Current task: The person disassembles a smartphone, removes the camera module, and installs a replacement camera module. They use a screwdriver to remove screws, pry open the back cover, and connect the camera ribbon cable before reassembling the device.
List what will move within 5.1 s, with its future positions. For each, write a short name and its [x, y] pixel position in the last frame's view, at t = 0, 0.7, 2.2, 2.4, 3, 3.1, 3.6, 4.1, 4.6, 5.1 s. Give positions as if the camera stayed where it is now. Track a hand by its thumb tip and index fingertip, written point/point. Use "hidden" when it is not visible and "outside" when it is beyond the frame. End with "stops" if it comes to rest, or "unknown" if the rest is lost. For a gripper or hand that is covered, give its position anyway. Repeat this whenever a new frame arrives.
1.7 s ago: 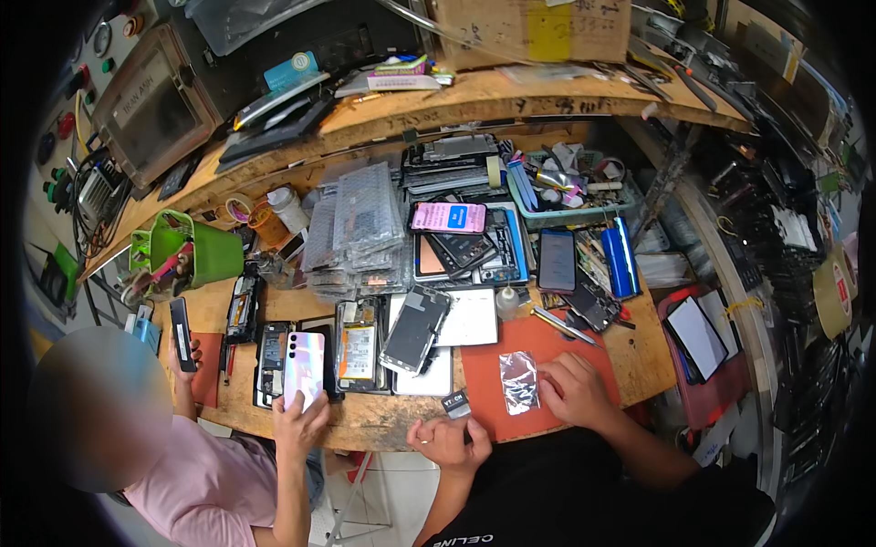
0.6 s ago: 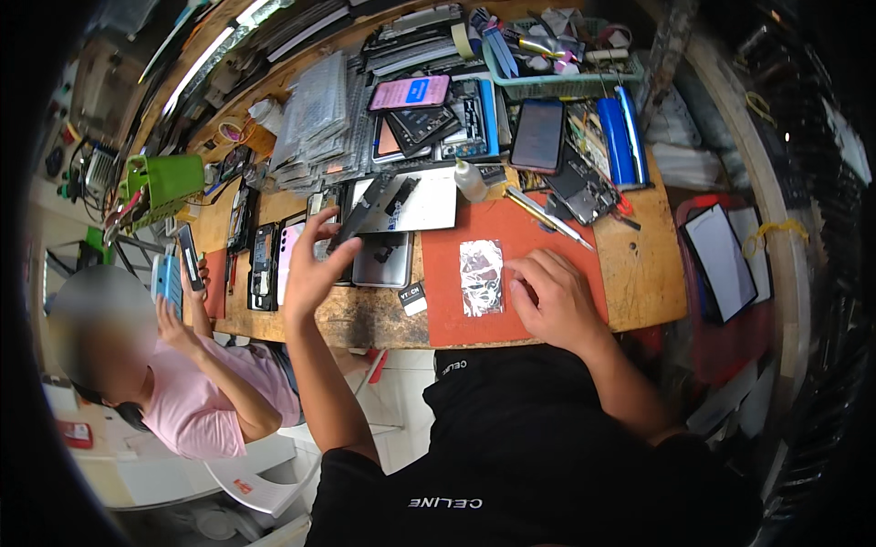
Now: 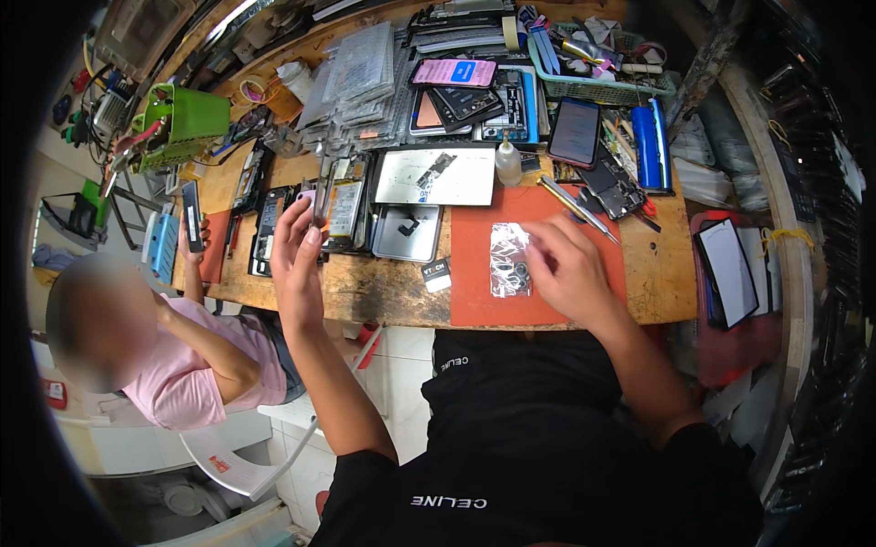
detached phone screen panel: [320, 205] [351, 321] [410, 176] [404, 180] stops
silver-white tin lid: [435, 176] [418, 175] [460, 182] stops
small clear plastic bag: [511, 260] [511, 260] [511, 260] [511, 260] [512, 254] [511, 256] [506, 254] [492, 253] [383, 307] [356, 263]
opened phone body with exposed internals: [612, 186] [612, 186] [612, 186] [612, 186] [602, 175] [618, 186] [641, 226] [637, 270] [529, 269] [529, 269]
triple-lens camera module: [517, 279] hidden hidden hidden hidden hidden [495, 267] [476, 270] hidden hidden
left hand: [312, 231]/[303, 200] [366, 361]/[332, 334] [413, 210]/[381, 181] [400, 245]/[374, 218] [501, 263]/[483, 229] [509, 273]/[486, 236] [500, 282]/[481, 224] [494, 270]/[473, 228] [352, 302]/[367, 268] [365, 276]/[343, 247]
right hand: [531, 252]/[528, 234] [498, 190]/[503, 176] [573, 278]/[575, 267] [568, 283]/[571, 270] [595, 197]/[619, 166] [614, 214]/[638, 183] [640, 256]/[664, 216] [639, 313]/[663, 269] [579, 205]/[584, 180] [624, 191]/[615, 145]

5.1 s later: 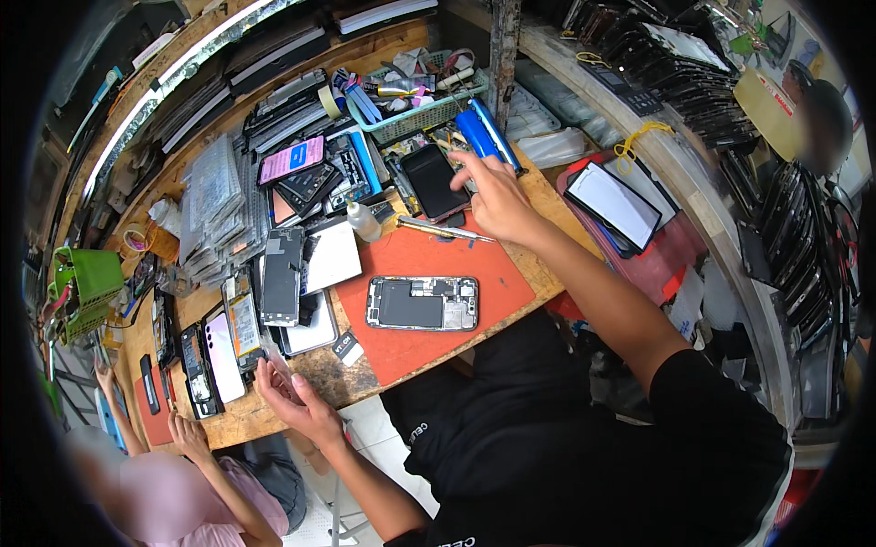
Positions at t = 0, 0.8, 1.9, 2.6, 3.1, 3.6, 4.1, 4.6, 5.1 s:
small clear plastic bag: [276, 369] [276, 372] [280, 371] [293, 369] [298, 367] [292, 365] [372, 342] [496, 297] [485, 345]
dark working smartphone: [434, 181] [434, 181] [434, 181] [433, 189] [367, 99] [308, 94] [321, 104] stops
triple-lens camera module: hidden hidden hidden hidden [305, 382] [349, 371] [411, 353] [492, 324] [490, 358]
left hand: [291, 378]/[261, 361] [288, 383]/[265, 369] [293, 380]/[268, 376] [308, 365]/[267, 363] [315, 365]/[277, 362] [383, 277]/[393, 259] [390, 255]/[437, 219] [469, 338]/[413, 291] [470, 331]/[465, 332]
right hand: [481, 193]/[452, 158] [470, 195]/[432, 182] [457, 155]/[424, 126] [410, 199]/[426, 145] [358, 117]/[386, 43] [294, 108]/[321, 65] [551, 192]/[549, 191] [512, 283]/[504, 286] [494, 319]/[498, 317]

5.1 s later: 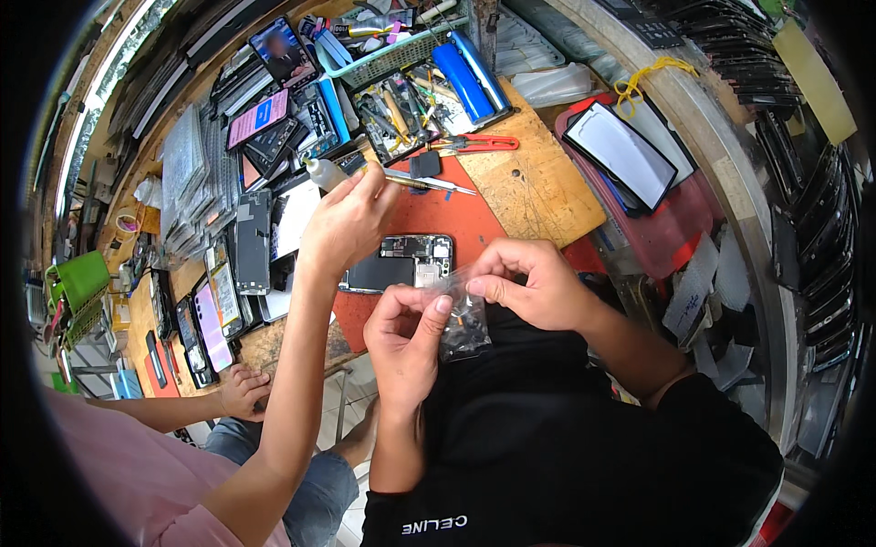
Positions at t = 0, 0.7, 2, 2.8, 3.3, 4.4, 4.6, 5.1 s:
small clear plastic bag: [458, 315] [468, 310] [448, 307] [453, 320] [419, 294] [396, 310] [392, 308] [383, 321]
left hand: [442, 298]/[437, 299] [479, 322]/[445, 288] [429, 306]/[415, 289] [418, 301]/[413, 275] [388, 291]/[369, 265] [396, 307]/[375, 286] [398, 308]/[378, 285] [374, 330]/[346, 295]
right hand: [470, 285]/[476, 282] [458, 316]/[472, 315] [450, 281]/[445, 278] [445, 292]/[441, 295] [440, 318]/[435, 278] [431, 310]/[430, 306] [433, 301]/[432, 294] [416, 263]/[419, 252]

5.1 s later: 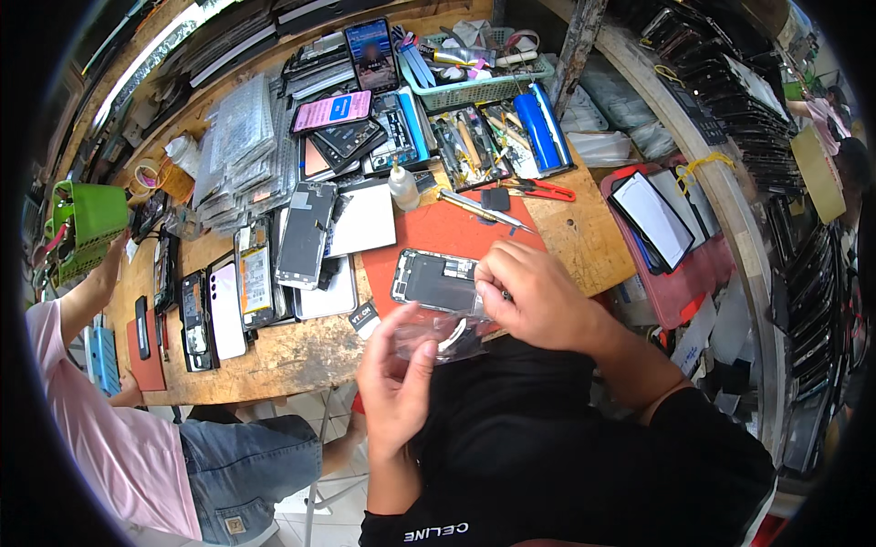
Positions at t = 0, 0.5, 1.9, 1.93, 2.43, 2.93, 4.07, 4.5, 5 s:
small clear plastic bag: [441, 336] [350, 336] [342, 339] [342, 340] [340, 339] [340, 338] [339, 344] [339, 338] [340, 335]
left hand: [432, 343]/[404, 306] [337, 341]/[307, 328] [317, 353]/[291, 340] [317, 352]/[291, 340] [317, 351]/[292, 338] [315, 350]/[292, 338] [317, 355]/[291, 337] [315, 345]/[291, 331] [321, 345]/[296, 330]
right hand: [485, 285]/[490, 276] [390, 73]/[398, 56] [386, 68]/[392, 71] [386, 65]/[392, 70] [387, 57]/[392, 68] [384, 63]/[391, 69] [383, 66]/[391, 73] [384, 80]/[391, 73] [387, 77]/[392, 66]

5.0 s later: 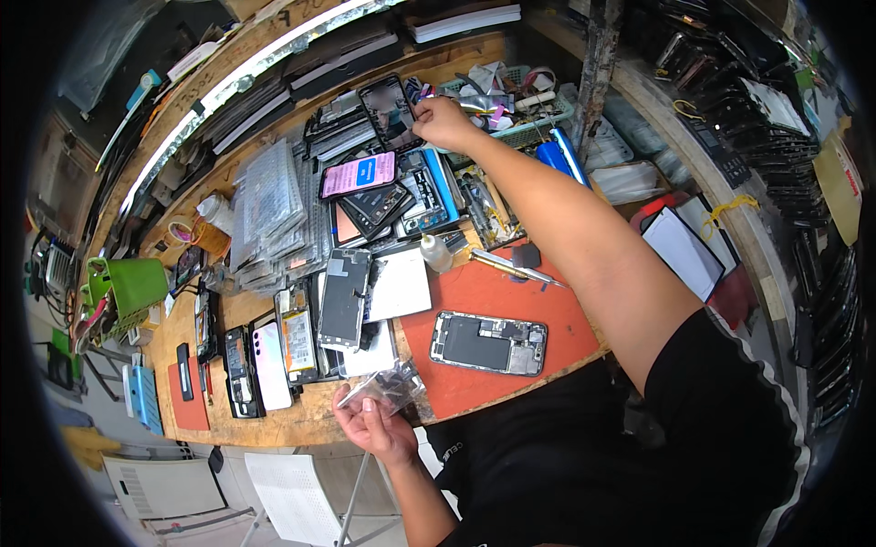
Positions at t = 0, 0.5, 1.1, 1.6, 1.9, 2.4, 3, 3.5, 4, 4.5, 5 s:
small clear plastic bag: [382, 388] [388, 386] [508, 411] [486, 408] [526, 370] [509, 371] [547, 342] [542, 334] [559, 334] [613, 343] [578, 325]
triple-lens camera module: [398, 384] [400, 381] hidden hidden hidden [497, 400] [529, 392] [488, 380] [530, 364] hidden hidden
left hand: [364, 399]/[340, 385] [364, 392]/[346, 379] [504, 406]/[498, 384] [450, 412]/[419, 372] [509, 392]/[481, 344] [453, 377]/[466, 359] [513, 396]/[509, 354] [460, 372]/[470, 361] [472, 365]/[468, 355] [634, 396]/[616, 305] [576, 351]/[562, 327]
right hand: [410, 129]/[413, 116] [451, 89]/[446, 99] [531, 404]/[529, 362] [518, 392]/[516, 401] [562, 351]/[548, 369] [525, 386]/[508, 354] [558, 332]/[544, 330] [593, 303]/[597, 289] [634, 279]/[619, 303] [594, 347]/[607, 357] [606, 300]/[592, 322]

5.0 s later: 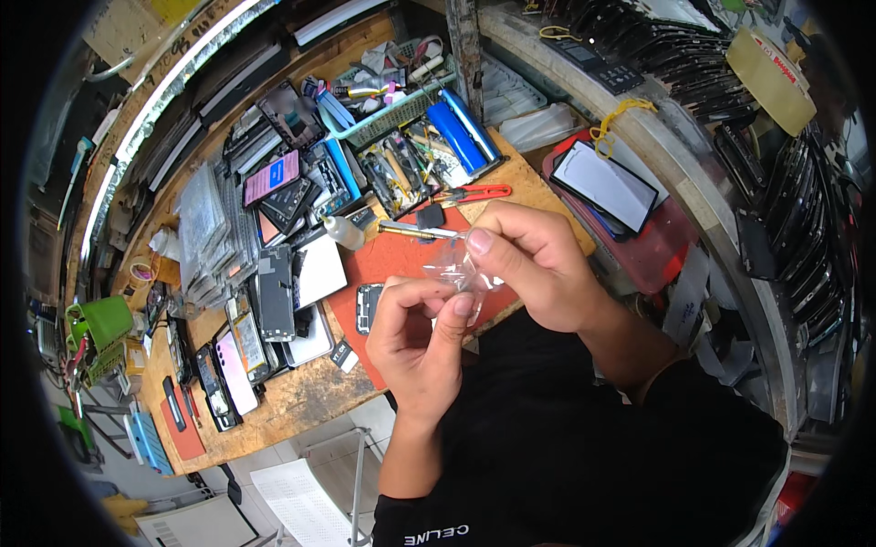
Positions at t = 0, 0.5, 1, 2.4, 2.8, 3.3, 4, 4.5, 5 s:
small clear plastic bag: [458, 269] [460, 273] [432, 241] [403, 349] [369, 353] [419, 171] [439, 208] stops
triple-lens camera module: hidden hidden hidden hidden [393, 330] [385, 330] [389, 348] [392, 351] [396, 350]
left hand: [467, 297]/[446, 275] [448, 276]/[442, 270] [447, 269]/[446, 261] [387, 347]/[380, 332] [411, 346]/[377, 297] [403, 328]/[370, 290] [415, 356]/[322, 313] [423, 364]/[333, 312] [423, 361]/[335, 313]
right hand: [471, 238]/[475, 265] [482, 247]/[500, 269] [441, 246]/[470, 261] [415, 313]/[465, 315] [349, 281]/[412, 289] [468, 119]/[480, 143] [416, 366]/[415, 356] [416, 373]/[420, 368] [416, 368]/[419, 365]

